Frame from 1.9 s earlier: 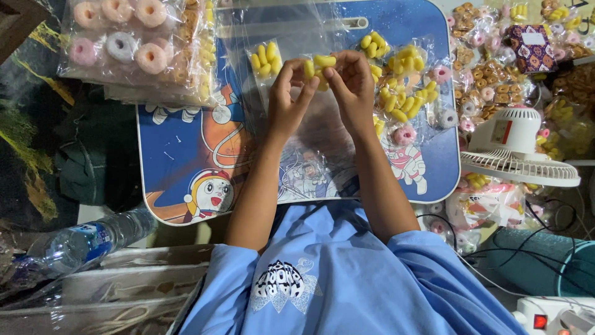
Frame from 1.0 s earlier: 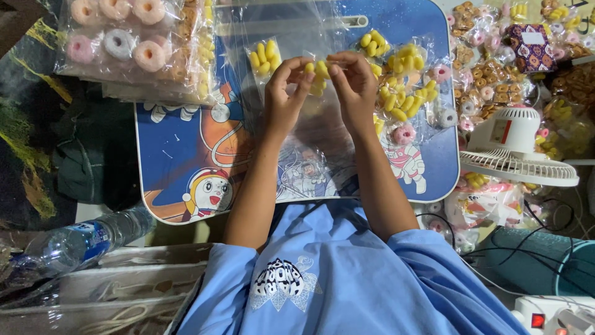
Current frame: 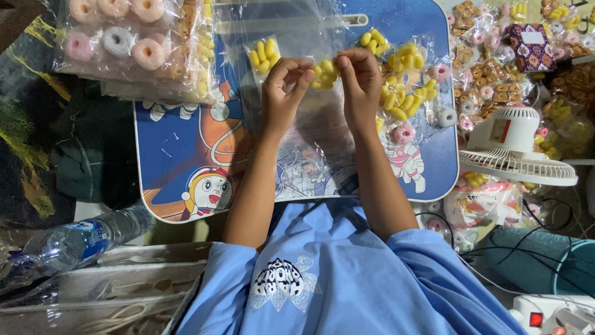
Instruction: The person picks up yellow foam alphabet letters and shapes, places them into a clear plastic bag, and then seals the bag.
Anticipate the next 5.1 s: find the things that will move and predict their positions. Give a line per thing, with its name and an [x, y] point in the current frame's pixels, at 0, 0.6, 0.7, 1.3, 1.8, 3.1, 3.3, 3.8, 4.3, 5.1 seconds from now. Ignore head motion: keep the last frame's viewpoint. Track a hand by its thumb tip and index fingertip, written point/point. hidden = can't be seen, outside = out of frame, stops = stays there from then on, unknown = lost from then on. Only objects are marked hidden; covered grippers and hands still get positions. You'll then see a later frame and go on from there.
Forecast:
small packet of yellow pieces: [324, 74] [333, 74] [338, 75] [331, 79] [321, 81] [315, 52] [312, 56] [316, 66] [309, 69] [311, 65]
left hand: [312, 72]/[311, 66] [324, 84]/[318, 75] [325, 85]/[318, 79] [315, 76]/[312, 67] [301, 69]/[301, 68] [302, 69]/[297, 57] [302, 70]/[297, 56] [313, 70]/[301, 65] [313, 71]/[305, 59] [312, 75]/[302, 60]
right hand: [343, 58]/[340, 56] [356, 56]/[355, 52] [361, 55]/[361, 52] [351, 58]/[350, 54] [337, 61]/[338, 63] [338, 60]/[339, 53] [333, 64]/[337, 52] [322, 69]/[331, 54] [317, 74]/[322, 61] [331, 62]/[335, 53]

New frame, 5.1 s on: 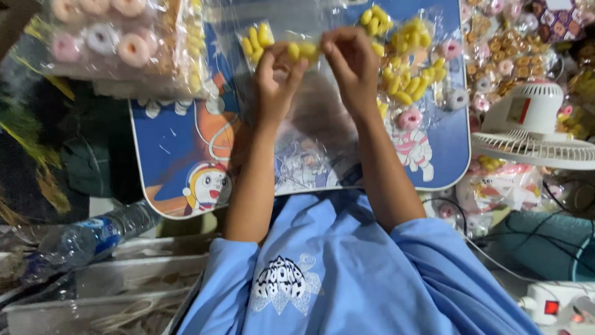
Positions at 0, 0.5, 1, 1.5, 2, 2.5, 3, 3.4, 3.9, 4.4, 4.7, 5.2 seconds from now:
small packet of yellow pieces: [302, 51] [313, 47] [420, 90] [366, 156] [330, 133] [292, 77] [277, 61] [273, 58] [268, 57] [261, 61] [266, 57] [267, 58]
small packet of yellow pieces: [257, 42] [257, 42] [257, 42] [257, 42] [257, 42] [257, 42] [257, 42] [257, 42] [250, 53] [253, 57] hidden hidden
left hand: [304, 61]/[293, 46] [303, 62]/[294, 47] [325, 153]/[325, 145] [322, 138]/[322, 133] [330, 135]/[325, 135] [328, 134]/[326, 137] [255, 75]/[252, 55] [215, 51]/[219, 31] [233, 54]/[232, 37] [234, 62]/[232, 43] [248, 70]/[243, 47] [250, 68]/[246, 44]
right hand: [323, 47]/[327, 36] [318, 63]/[328, 33] [424, 111]/[442, 83] [378, 162]/[376, 141] [338, 147]/[340, 122] [304, 92]/[307, 69] [290, 68]/[289, 55] [289, 67]/[284, 50] [282, 64]/[279, 48] [281, 69]/[285, 55] [291, 90]/[282, 58] [298, 91]/[280, 56]

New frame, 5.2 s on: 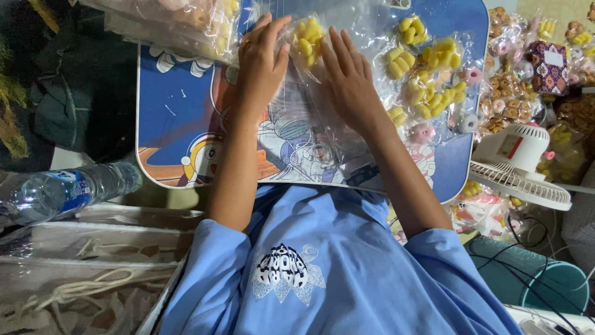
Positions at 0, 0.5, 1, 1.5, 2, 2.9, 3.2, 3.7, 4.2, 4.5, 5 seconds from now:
small packet of yellow pieces: [308, 40] [305, 38] [307, 31] [310, 32] [310, 26] [308, 30] [309, 28] [310, 32] [309, 31] [307, 30] [311, 34]
left hand: [286, 46]/[289, 20] [275, 45]/[288, 21] [278, 47]/[298, 20] [289, 46]/[310, 23] [290, 49]/[310, 21] [289, 50]/[312, 24] [291, 52]/[316, 27] [291, 51]/[315, 30] [295, 52]/[320, 31] [296, 51]/[322, 31] [299, 50]/[324, 35]
right hand: [329, 81]/[322, 41] [323, 81]/[310, 46] [309, 78]/[302, 43] [304, 75]/[299, 38] [308, 74]/[303, 41] [313, 65]/[313, 39] [313, 68]/[315, 38] [324, 63]/[324, 58] [314, 69]/[315, 54] [311, 70]/[319, 40] [318, 118]/[311, 85]

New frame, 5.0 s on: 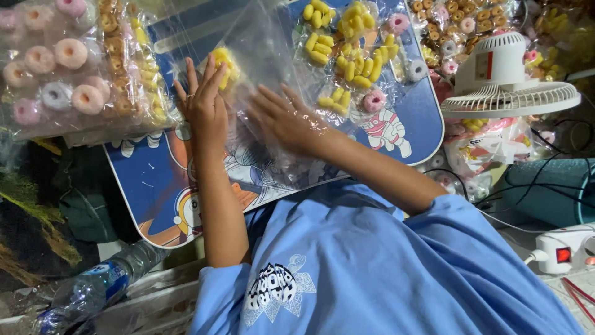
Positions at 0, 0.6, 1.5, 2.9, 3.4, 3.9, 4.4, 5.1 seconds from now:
small packet of yellow pieces: [355, 20] [355, 20] [358, 12] [267, 58] [271, 59] [271, 64] stops
left hand: [216, 89]/[229, 66] [224, 94]/[230, 73] [246, 88]/[234, 56] [258, 68]/[247, 47] [255, 66]/[249, 52] [257, 67]/[254, 56] [248, 65]/[246, 58] [268, 75]/[255, 57]
right hand: [268, 134]/[246, 109] [391, 83]/[392, 56] [353, 22]/outside [273, 56]/[273, 40] [276, 53]/[277, 48] [268, 60]/[269, 51] [273, 58]/[274, 54] [274, 57]/[273, 55]

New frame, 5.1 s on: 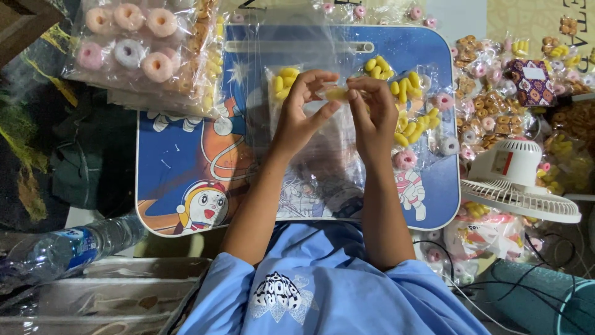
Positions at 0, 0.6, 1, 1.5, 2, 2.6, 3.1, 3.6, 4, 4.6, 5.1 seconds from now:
small packet of yellow pieces: [336, 94] [338, 98] [336, 102] [355, 84] [323, 74] [338, 87] [335, 97] [334, 94] [325, 88] [327, 90] [331, 94]
left hand: [340, 102]/[332, 83] [334, 97]/[326, 81] [333, 96]/[328, 86] [333, 96]/[329, 93] [317, 89]/[319, 85] [327, 94]/[323, 85] [330, 96]/[324, 88] [336, 99]/[329, 82] [324, 90]/[315, 74] [329, 93]/[321, 80] [340, 103]/[333, 87]
right hand: [350, 89]/[349, 87] [353, 88]/[356, 86] [348, 89]/[351, 83] [370, 81]/[371, 78] [318, 107]/[321, 99] [355, 87]/[364, 71] [348, 89]/[352, 80] [354, 86]/[357, 80] [341, 92]/[344, 89] [344, 91]/[346, 88] [359, 87]/[356, 87]

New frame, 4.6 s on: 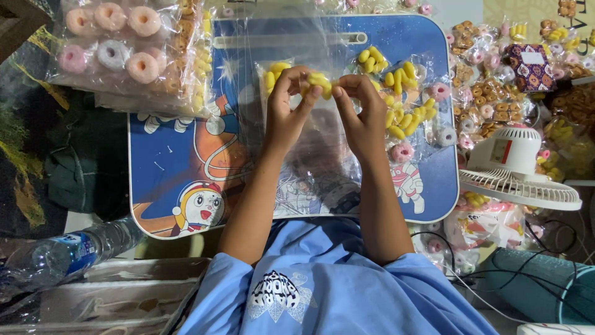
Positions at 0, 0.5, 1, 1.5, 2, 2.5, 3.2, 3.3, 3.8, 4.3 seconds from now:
small packet of yellow pieces: [318, 85] [323, 89] [324, 89] [328, 94] [327, 95] [328, 91] [330, 79] [331, 79] [330, 88] [327, 83]
left hand: [320, 88]/[312, 75] [331, 98]/[324, 81] [325, 92]/[324, 80] [322, 89]/[320, 80] [323, 88]/[324, 79] [322, 87]/[320, 77] [321, 88]/[314, 78] [321, 88]/[314, 79] [329, 95]/[324, 83] [319, 89]/[312, 73]
right hand: [336, 85]/[338, 82] [350, 80]/[348, 80] [351, 79]/[349, 79] [350, 80]/[348, 78] [340, 82]/[342, 75] [352, 80]/[353, 79] [351, 78]/[356, 71] [354, 77]/[356, 70] [349, 80]/[351, 76] [327, 90]/[338, 72]

